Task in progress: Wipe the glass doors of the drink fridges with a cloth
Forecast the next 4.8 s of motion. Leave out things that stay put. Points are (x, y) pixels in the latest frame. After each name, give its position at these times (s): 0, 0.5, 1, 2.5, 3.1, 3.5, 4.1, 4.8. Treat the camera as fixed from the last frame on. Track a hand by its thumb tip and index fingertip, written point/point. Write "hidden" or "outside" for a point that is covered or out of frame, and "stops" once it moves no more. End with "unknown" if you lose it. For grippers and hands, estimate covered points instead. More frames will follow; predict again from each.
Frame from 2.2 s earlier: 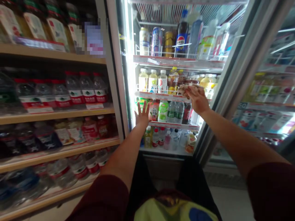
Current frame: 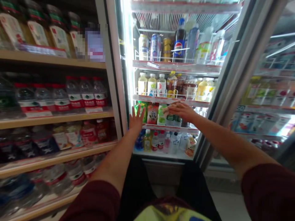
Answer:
beige and brown patterned cloth: (170, 110) (195, 101) (191, 96) (188, 103) (184, 119) (166, 103) (149, 107) (167, 106)
right hand: (175, 110)/(167, 110) (200, 108)/(192, 105) (192, 107)/(185, 102) (194, 110)/(186, 107) (187, 125)/(179, 121) (167, 114)/(159, 109) (155, 106)/(147, 104) (173, 107)/(164, 105)

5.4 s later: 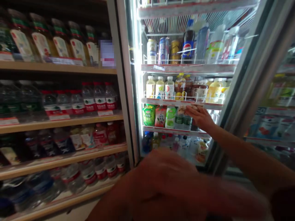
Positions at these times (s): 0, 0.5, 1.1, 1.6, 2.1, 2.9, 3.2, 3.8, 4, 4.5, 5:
beige and brown patterned cloth: (188, 109) (174, 104) (173, 100) (190, 121) (195, 123) (167, 117) (182, 101) (183, 117) (184, 116) (162, 110) (181, 92)
left hand: (196, 210)/(228, 180) (189, 141)/(197, 114) (156, 130)/(155, 113) (154, 130)/(155, 114) (155, 130)/(155, 113) (155, 130)/(156, 114) (159, 116)/(156, 105) unknown
right hand: (194, 115)/(184, 110) (178, 109)/(170, 105) (177, 107)/(169, 102) (199, 119)/(189, 120) (202, 128)/(192, 125) (175, 118)/(165, 117) (187, 109)/(179, 102) (190, 123)/(179, 119) (189, 123)/(179, 119) (168, 114)/(159, 112) (182, 105)/(175, 98)

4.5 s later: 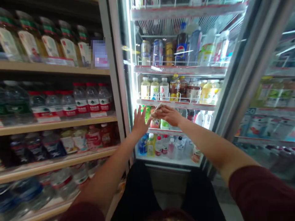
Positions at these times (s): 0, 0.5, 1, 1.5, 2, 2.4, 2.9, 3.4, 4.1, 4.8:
beige and brown patterned cloth: (157, 112) (176, 93) (207, 101) (192, 120) (167, 121) (156, 119) (162, 112) (163, 111) (156, 85) (159, 97)
left hand: (153, 114)/(146, 102) (151, 130)/(145, 115) (152, 131)/(144, 115) (151, 131)/(145, 115) (151, 131)/(146, 115) (162, 129)/(160, 116) (164, 120)/(167, 112) (166, 120)/(169, 112) (163, 99)/(164, 88) (149, 101)/(162, 95)
right hand: (163, 115)/(154, 113) (177, 106)/(170, 100) (194, 115)/(192, 106) (188, 130)/(186, 122) (169, 125)/(162, 119) (161, 128)/(153, 124) (188, 131)/(186, 115) (187, 132)/(184, 116) (185, 131)/(182, 116) (184, 131)/(182, 117)

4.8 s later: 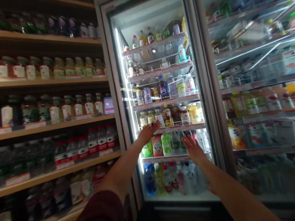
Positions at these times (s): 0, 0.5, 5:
beige and brown patterned cloth: (155, 126) (161, 133) (170, 121)
left hand: (147, 131)/(157, 124) (160, 137)/(166, 136) (156, 154)/(149, 143)
right hand: (189, 154)/(181, 139) (187, 154)/(180, 138) (168, 136)/(163, 129)

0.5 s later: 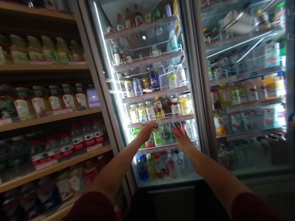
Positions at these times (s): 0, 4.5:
beige and brown patterned cloth: (152, 126) (161, 114)
left hand: (151, 130)/(157, 128) (147, 146)/(141, 136)
right hand: (177, 144)/(171, 130) (159, 128)/(154, 122)

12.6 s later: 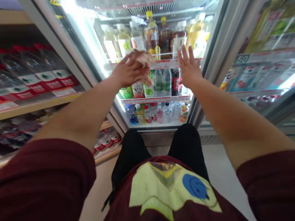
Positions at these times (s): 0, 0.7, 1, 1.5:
beige and brown patterned cloth: (142, 64) (130, 60) (120, 58) (115, 71)
left hand: (142, 74)/(146, 65) (139, 78)/(137, 66) (129, 75)/(126, 62) (125, 85)/(122, 73)

